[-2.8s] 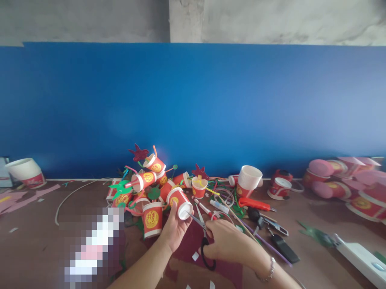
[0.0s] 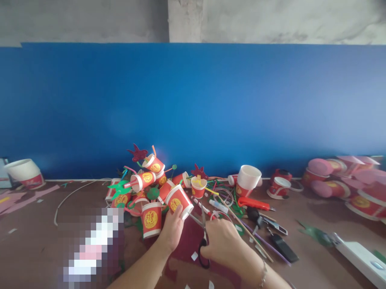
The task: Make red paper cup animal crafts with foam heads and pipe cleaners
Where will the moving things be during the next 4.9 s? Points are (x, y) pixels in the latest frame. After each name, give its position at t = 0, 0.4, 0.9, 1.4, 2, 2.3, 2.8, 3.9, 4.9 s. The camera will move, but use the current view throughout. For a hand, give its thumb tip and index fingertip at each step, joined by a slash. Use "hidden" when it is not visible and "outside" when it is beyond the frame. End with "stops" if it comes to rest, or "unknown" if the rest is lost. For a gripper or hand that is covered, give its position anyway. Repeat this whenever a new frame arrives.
red paper cup with pierced base: (179, 201) (183, 204) (180, 204) (183, 207) (192, 212) (194, 213) stops
black-handled scissors: (203, 238) (208, 236) (212, 245) (204, 258) stops
wooden stick: (255, 238) hidden hidden hidden (261, 243) (241, 195) hidden (222, 216) (220, 222)
white paper cup rim ring: hidden hidden (221, 220) (222, 225) (220, 229) stops
left hand: (181, 204)/(184, 197) (185, 207)/(187, 201) (185, 207)/(181, 196) (196, 215)/(191, 205) (200, 221)/(193, 201) (200, 221)/(193, 202) (202, 221)/(192, 201) (200, 221)/(192, 203) (199, 221)/(193, 206)
right hand: (207, 249)/(212, 246) (195, 236)/(208, 239) (216, 264)/(216, 247) (228, 215)/(227, 221) (243, 210)/(238, 208) (239, 189)/(232, 188) unknown

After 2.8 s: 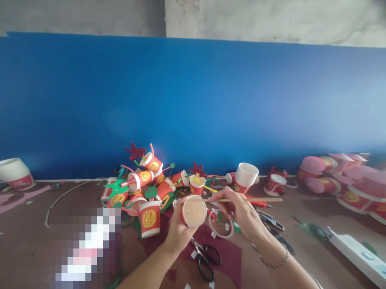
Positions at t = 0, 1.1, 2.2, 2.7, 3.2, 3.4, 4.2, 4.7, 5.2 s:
red paper cup with pierced base: (194, 212) (194, 213) (194, 213) (194, 213) (196, 213) (197, 214) (166, 200) (167, 200) (176, 203)
wooden stick: hidden (223, 215) (224, 223) (223, 226) (214, 228) (210, 229) (198, 230) (200, 221) (217, 198)
left hand: (202, 219)/(191, 200) (200, 220)/(191, 202) (199, 220)/(192, 205) (197, 218)/(190, 203) (202, 221)/(193, 202) (201, 227)/(193, 204) (175, 206)/(173, 200) (174, 204)/(171, 198) unknown

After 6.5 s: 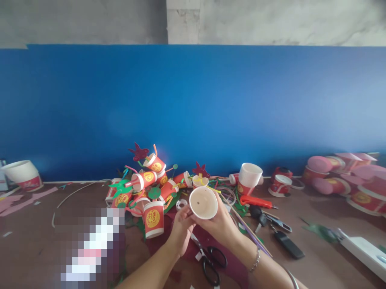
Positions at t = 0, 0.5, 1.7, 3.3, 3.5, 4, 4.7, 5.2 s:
red paper cup with pierced base: (203, 205) (204, 204) (204, 209) (190, 211) (191, 210) (191, 206) stops
left hand: (200, 215)/(200, 204) (196, 213)/(198, 207) (193, 206)/(200, 210) (193, 217)/(191, 205) (192, 222)/(195, 214) (192, 227)/(202, 223) stops
right hand: (196, 215)/(201, 190) (196, 212)/(200, 191) (197, 216)/(200, 199) unknown

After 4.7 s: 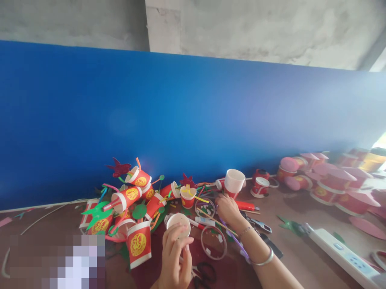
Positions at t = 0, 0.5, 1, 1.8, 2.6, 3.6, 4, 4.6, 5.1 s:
red paper cup with pierced base: (179, 226) (178, 225) (179, 226) (179, 224) (179, 225) (184, 232) stops
short purple and green straws: hidden hidden hidden hidden (212, 190) (192, 206) (188, 210) (189, 215) (190, 220)
left hand: (182, 246)/(192, 241) (182, 247)/(191, 242) (182, 246)/(191, 243) (179, 240)/(189, 242) (178, 241)/(187, 240) (195, 204)/(196, 200) (178, 192)/(180, 196) unknown
right hand: (221, 206)/(217, 206) (221, 199)/(215, 195) (214, 202)/(210, 200) (213, 199)/(212, 200) (210, 193)/(211, 199) (194, 218)/(191, 220) (200, 201)/(195, 206) (197, 200)/(193, 201) (197, 198)/(191, 189)

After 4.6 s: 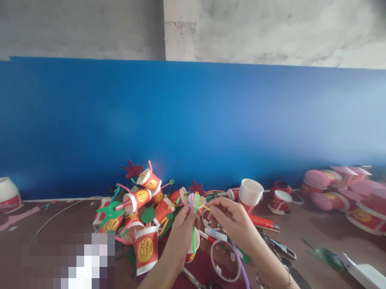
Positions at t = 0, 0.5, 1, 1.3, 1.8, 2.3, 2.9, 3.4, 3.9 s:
short purple and green straws: (199, 226) (200, 231) (200, 229) (199, 225) (199, 214) (197, 214) (198, 214) (200, 216) (204, 222)
right hand: (208, 210)/(203, 210) (208, 208)/(202, 197) (206, 205)/(205, 212) (208, 207)/(208, 213) (215, 197)/(215, 207) (210, 205)/(208, 206) (214, 199)/(209, 195) (207, 201)/(206, 211) (207, 205)/(209, 216)

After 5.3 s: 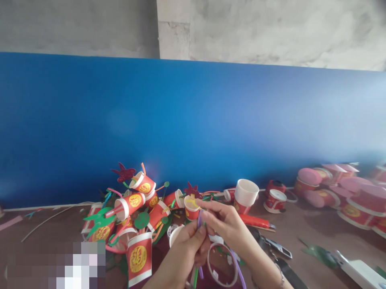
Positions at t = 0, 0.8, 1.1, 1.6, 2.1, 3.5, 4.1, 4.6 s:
red paper cup with pierced base: (175, 236) (175, 236) (175, 236) (181, 247) (162, 284) (163, 278) stops
short purple and green straws: (198, 241) (189, 235) (167, 219) (153, 213) (155, 214) (154, 214) (148, 215) (149, 216)
left hand: (210, 223)/(210, 236) (199, 216)/(200, 226) (173, 199)/(175, 204) (158, 192)/(158, 195) (160, 193)/(161, 195) (158, 192)/(159, 195) (154, 190)/(156, 194) (156, 191)/(159, 195)
right hand: (201, 211)/(195, 213) (209, 207)/(199, 200) (207, 223)/(197, 221) (197, 260)/(188, 250) (190, 276)/(165, 271) (195, 253)/(184, 261) (185, 237)/(179, 240) (177, 231)/(173, 232)

